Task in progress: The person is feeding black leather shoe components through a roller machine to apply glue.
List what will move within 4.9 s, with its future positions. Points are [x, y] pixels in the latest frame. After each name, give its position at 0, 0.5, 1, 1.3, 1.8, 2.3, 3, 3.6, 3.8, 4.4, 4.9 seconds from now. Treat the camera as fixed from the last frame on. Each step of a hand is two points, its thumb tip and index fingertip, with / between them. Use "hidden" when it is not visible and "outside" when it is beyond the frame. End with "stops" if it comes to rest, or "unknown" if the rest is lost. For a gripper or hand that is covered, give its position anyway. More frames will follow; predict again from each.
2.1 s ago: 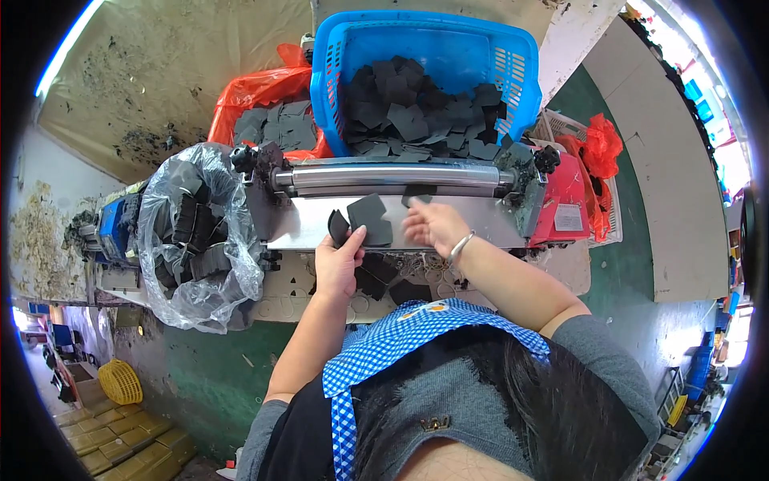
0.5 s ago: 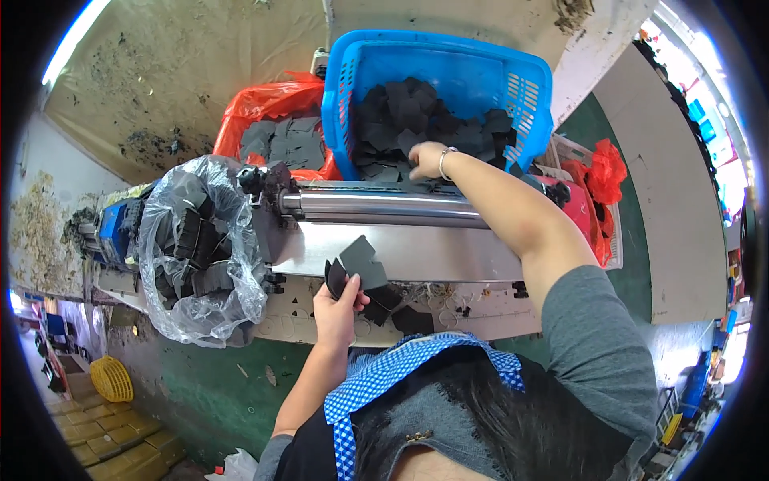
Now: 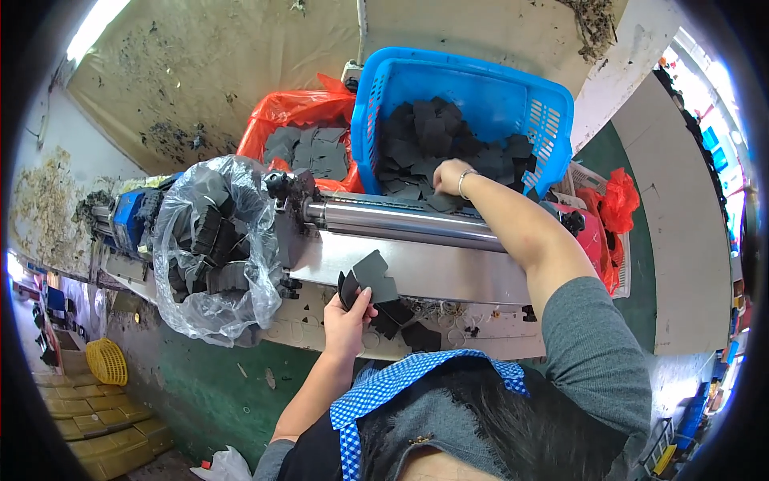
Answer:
thin stack of black leather pieces: [365, 280] [345, 270] [376, 270] [380, 276] [382, 270] [384, 268] [390, 272] [396, 290] [436, 275] hidden hidden
black leather piece: [442, 201] [413, 291] [436, 244] hidden hidden hidden hidden hidden hidden hidden hidden
left hand: [370, 290]/[367, 294] [349, 279]/[345, 283] [382, 281]/[377, 284] [399, 280]/[399, 283] [389, 272]/[389, 275] [399, 271]/[399, 269] [405, 282]/[399, 288] [395, 302]/[395, 301] [414, 325]/[410, 319] [421, 335]/[420, 332] [400, 285]/[381, 262]
right hand: [442, 186]/[441, 179] [427, 273]/[435, 273] [438, 253]/[439, 245] [403, 294]/[400, 291] [443, 256]/[435, 268] [412, 290]/[414, 279] [422, 280]/[420, 274] [433, 273]/[429, 282] [437, 281]/[436, 291] [458, 274]/[452, 283] [424, 286]/[427, 264]

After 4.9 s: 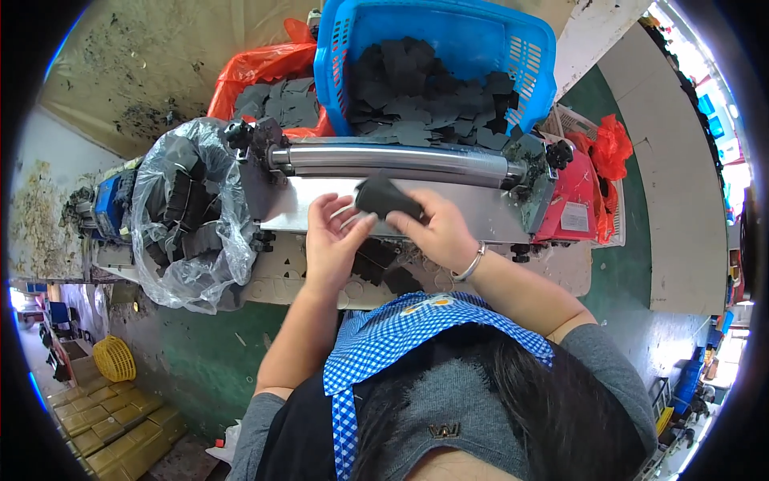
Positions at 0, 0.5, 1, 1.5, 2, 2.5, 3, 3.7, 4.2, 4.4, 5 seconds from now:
thick stack of black leather pieces: [386, 200] [364, 208] [365, 220] [365, 219] [356, 215] [341, 215] [348, 214] [354, 217] [358, 217] [355, 215] [345, 214]
left hand: [371, 225]/[350, 204] [376, 219]/[373, 204] [374, 224]/[379, 215] [378, 229]/[375, 216] [364, 221]/[357, 208] [354, 225]/[353, 210] [361, 222]/[352, 206] [365, 218]/[351, 211] [367, 218]/[355, 212] [360, 216]/[354, 208] [364, 218]/[346, 210]
right hand: [396, 224]/[398, 201] [388, 231]/[388, 205] [389, 229]/[386, 229] [387, 227]/[383, 230] [398, 212]/[397, 212] [429, 185]/[423, 196] [423, 185]/[420, 192] [389, 224]/[387, 224] [391, 217]/[390, 219] [395, 215]/[394, 223] [408, 194]/[407, 202]

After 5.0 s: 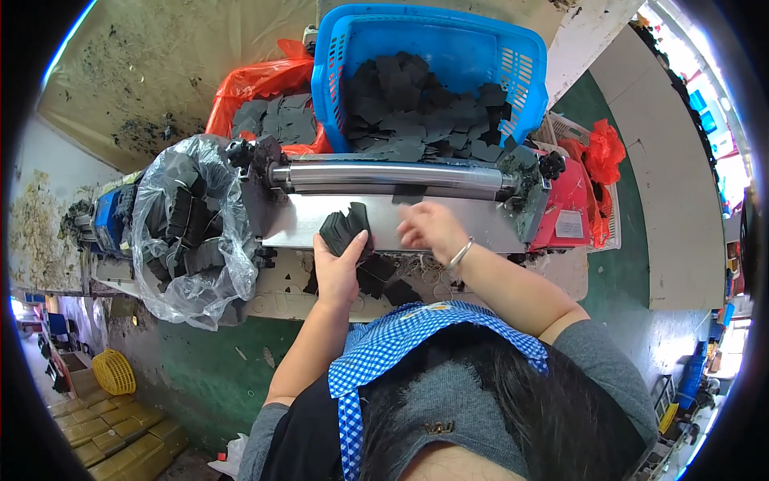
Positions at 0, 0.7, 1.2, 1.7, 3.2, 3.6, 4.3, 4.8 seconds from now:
thick stack of black leather pieces: [345, 230] [345, 230] [336, 249] [323, 248] [338, 232] [354, 243] [360, 238] [374, 212]
black leather piece: hidden hidden hidden [425, 107] [409, 199] hidden hidden hidden
left hand: [364, 233]/[346, 226] [366, 233]/[346, 227] [354, 252]/[337, 245] [337, 246]/[327, 239] [344, 229]/[347, 223] [356, 236]/[360, 234] [366, 236]/[369, 231] [379, 209]/[381, 204]
right hand: [406, 209]/[405, 217] [400, 239]/[403, 246] [415, 151]/[430, 139] [442, 108]/[444, 115] [416, 203]/[407, 213] [540, 167]/[556, 152] [450, 177]/[470, 144] [439, 162]/[447, 173]

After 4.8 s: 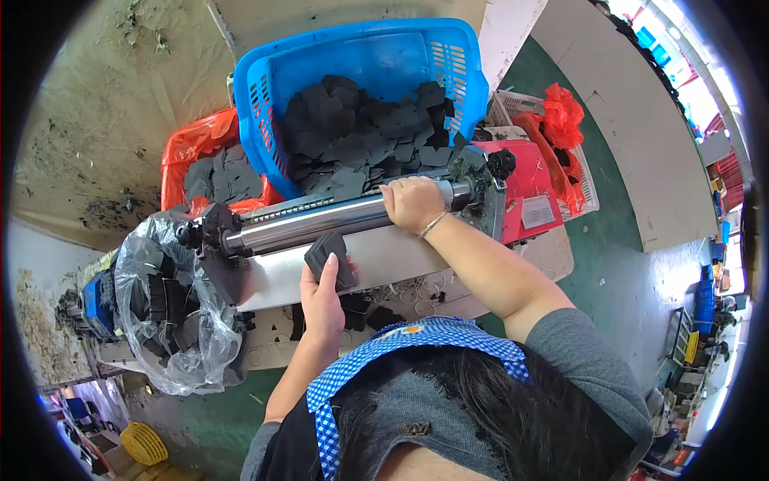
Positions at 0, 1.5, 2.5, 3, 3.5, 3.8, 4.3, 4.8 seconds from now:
thick stack of black leather pieces: [329, 260] [324, 273] [322, 276] [318, 273] [316, 284] [325, 290] [310, 291] [307, 283]
left hand: [332, 257]/[335, 249] [328, 280]/[327, 267] [330, 278]/[326, 268] [331, 277]/[329, 274] [323, 285]/[324, 281] [330, 292]/[330, 286] [319, 294]/[318, 288] [314, 287]/[314, 278]
right hand: [385, 189]/[396, 195] [361, 268]/[361, 258] [362, 270]/[359, 275] [365, 268]/[367, 276] [374, 218]/[374, 228] [365, 174]/[383, 165] [372, 163]/[381, 149] [366, 234]/[369, 246]

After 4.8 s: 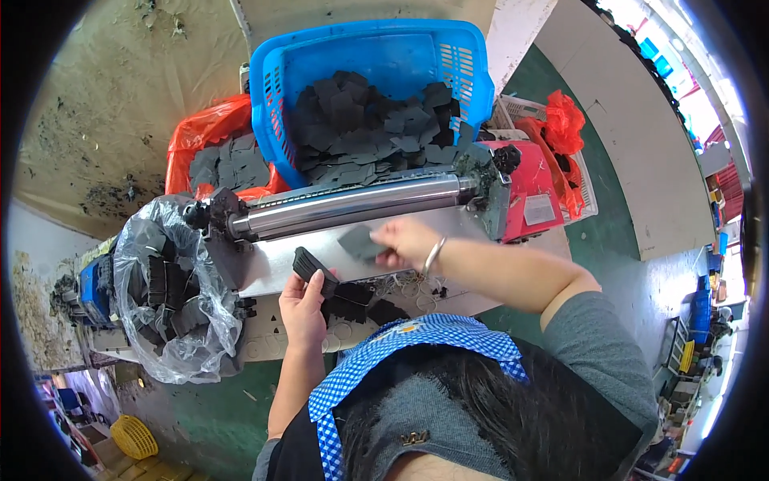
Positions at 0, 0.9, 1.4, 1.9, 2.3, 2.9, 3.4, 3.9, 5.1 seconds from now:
thick stack of black leather pieces: [312, 269] [290, 315] [293, 294] [298, 289] [301, 291] [334, 262] [336, 259] [315, 263] [313, 264]
black leather piece: hidden hidden [414, 109] [402, 162] [383, 246] [359, 253] hidden hidden hidden
left hand: [319, 273]/[319, 265] [297, 318]/[293, 309] [299, 295]/[295, 285] [305, 293]/[304, 281] [306, 296]/[306, 284] [341, 267]/[342, 261] [349, 271]/[344, 268] [319, 274]/[315, 256] [319, 271]/[315, 277]
right hand: [372, 223]/[375, 236] [429, 119]/[431, 116] [412, 96]/[418, 98] [425, 183]/[424, 175] [417, 257]/[402, 249] [374, 263]/[375, 267] [362, 265]/[364, 268] [383, 244]/[378, 253] [386, 225]/[383, 235]

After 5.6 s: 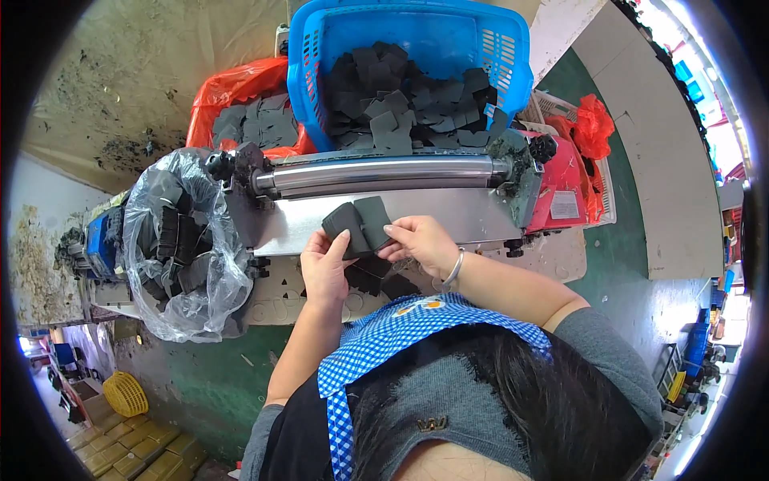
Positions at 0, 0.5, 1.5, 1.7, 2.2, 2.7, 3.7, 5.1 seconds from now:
thick stack of black leather pieces: [345, 230] [359, 227] [357, 224] [354, 230] [353, 223] [358, 222] [368, 221] hidden
left hand: [348, 232]/[344, 227] [364, 241]/[361, 232] [365, 232]/[366, 235] [359, 234]/[360, 238] [362, 229]/[361, 241] [364, 227]/[368, 234] [368, 224]/[368, 231] [405, 291]/[403, 279]
right hand: [383, 234]/[379, 237] [379, 241]/[377, 243] [374, 240]/[370, 234] [388, 230]/[384, 235] [395, 215]/[391, 223] [407, 202]/[400, 212] [391, 222]/[389, 226] [445, 232]/[444, 238]

